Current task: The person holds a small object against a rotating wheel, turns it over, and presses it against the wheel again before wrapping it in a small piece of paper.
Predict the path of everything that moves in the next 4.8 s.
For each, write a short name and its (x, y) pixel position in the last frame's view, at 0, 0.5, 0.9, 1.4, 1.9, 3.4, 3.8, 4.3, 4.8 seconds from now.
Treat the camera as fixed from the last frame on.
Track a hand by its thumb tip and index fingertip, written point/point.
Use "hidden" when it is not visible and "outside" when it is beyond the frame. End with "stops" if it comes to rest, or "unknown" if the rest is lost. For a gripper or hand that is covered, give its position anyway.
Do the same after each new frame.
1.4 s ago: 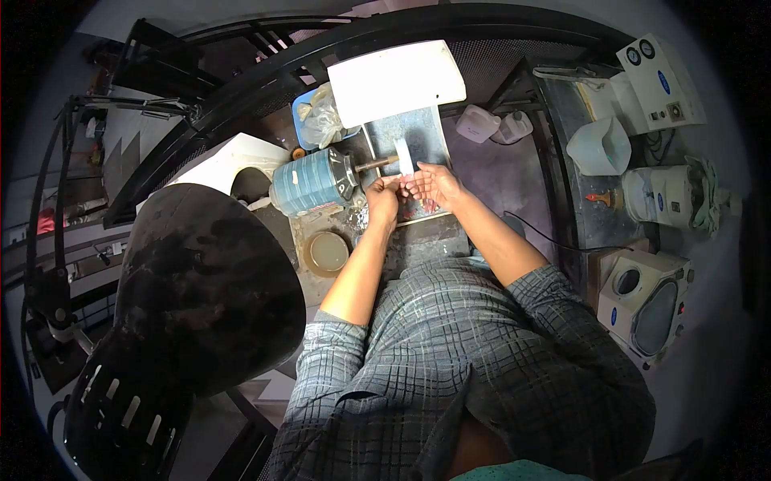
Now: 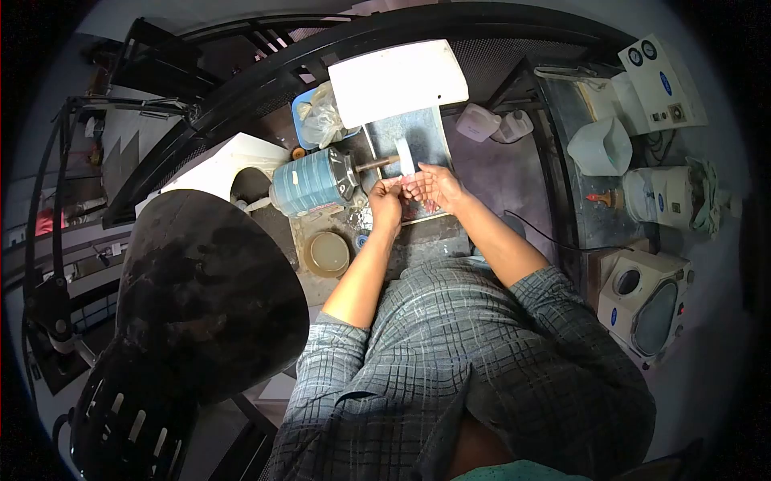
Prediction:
right hand: (422, 160)/(409, 179) (419, 154)/(410, 174) (420, 153)/(409, 173) (420, 149)/(411, 169) (419, 166)/(414, 178) (411, 169)/(411, 171) stops

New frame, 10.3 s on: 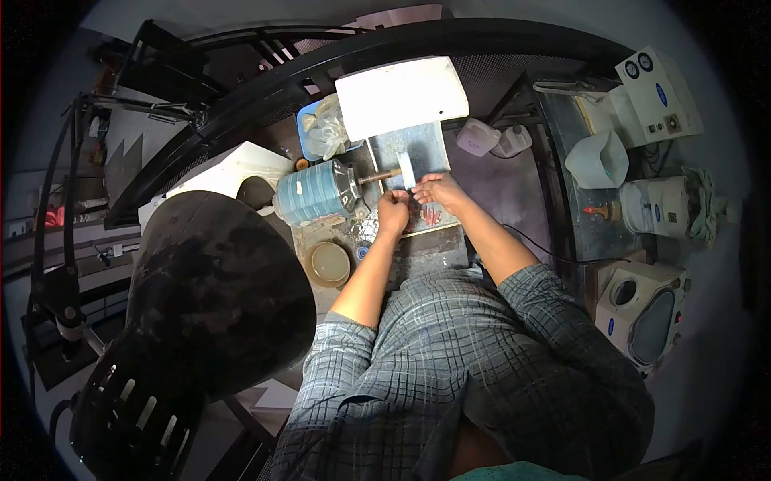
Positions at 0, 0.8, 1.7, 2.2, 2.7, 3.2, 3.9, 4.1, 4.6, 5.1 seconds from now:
small pink denture: (410, 192) (407, 195) (397, 229) (409, 210) (395, 197) (367, 224) (355, 260) (350, 270) (350, 264) hidden
left hand: (406, 189)/(407, 192) (409, 203)/(403, 196) (399, 246)/(400, 238) (404, 205)/(410, 208) (392, 198)/(396, 191) (363, 228)/(368, 218) (347, 268)/(349, 258) (348, 274)/(350, 263) (354, 271)/(353, 264) (327, 252)/(325, 249)
right hand: (421, 181)/(420, 179) (428, 184)/(424, 181) (408, 212)/(404, 208) (419, 211)/(414, 205) (409, 201)/(405, 194) (386, 222)/(383, 215) (367, 256)/(359, 254) (364, 264)/(355, 262) (365, 262)/(357, 258) (430, 201)/(431, 184)

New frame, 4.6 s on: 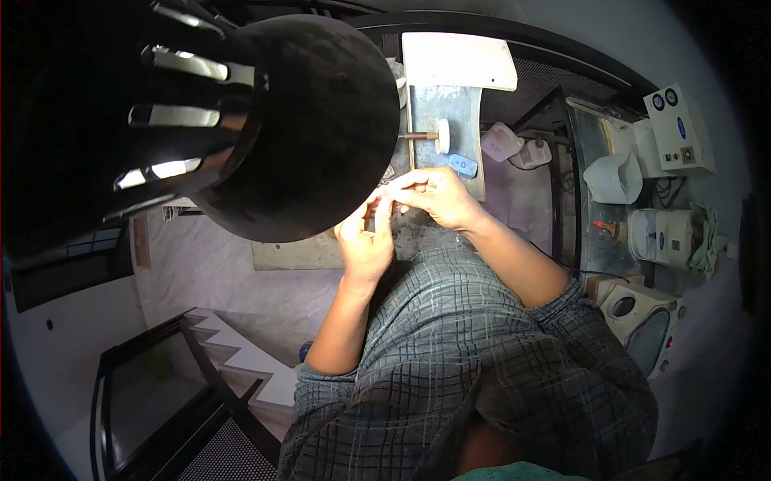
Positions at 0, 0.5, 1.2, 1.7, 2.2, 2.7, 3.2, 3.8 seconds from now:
small pink denture: (384, 191) hidden hidden hidden (384, 178) (438, 154) stops
left hand: (387, 197)/(387, 191) (342, 205)/(340, 202) (343, 202)/(341, 202) (343, 199)/(340, 201) (387, 173)/(389, 176) (441, 149)/(441, 158) stops
right hand: (400, 191)/(391, 188) (457, 172)/(461, 157) (449, 163)/(466, 153) (443, 164)/(461, 155) (463, 155)/(469, 147) (447, 161)/(443, 157) stops

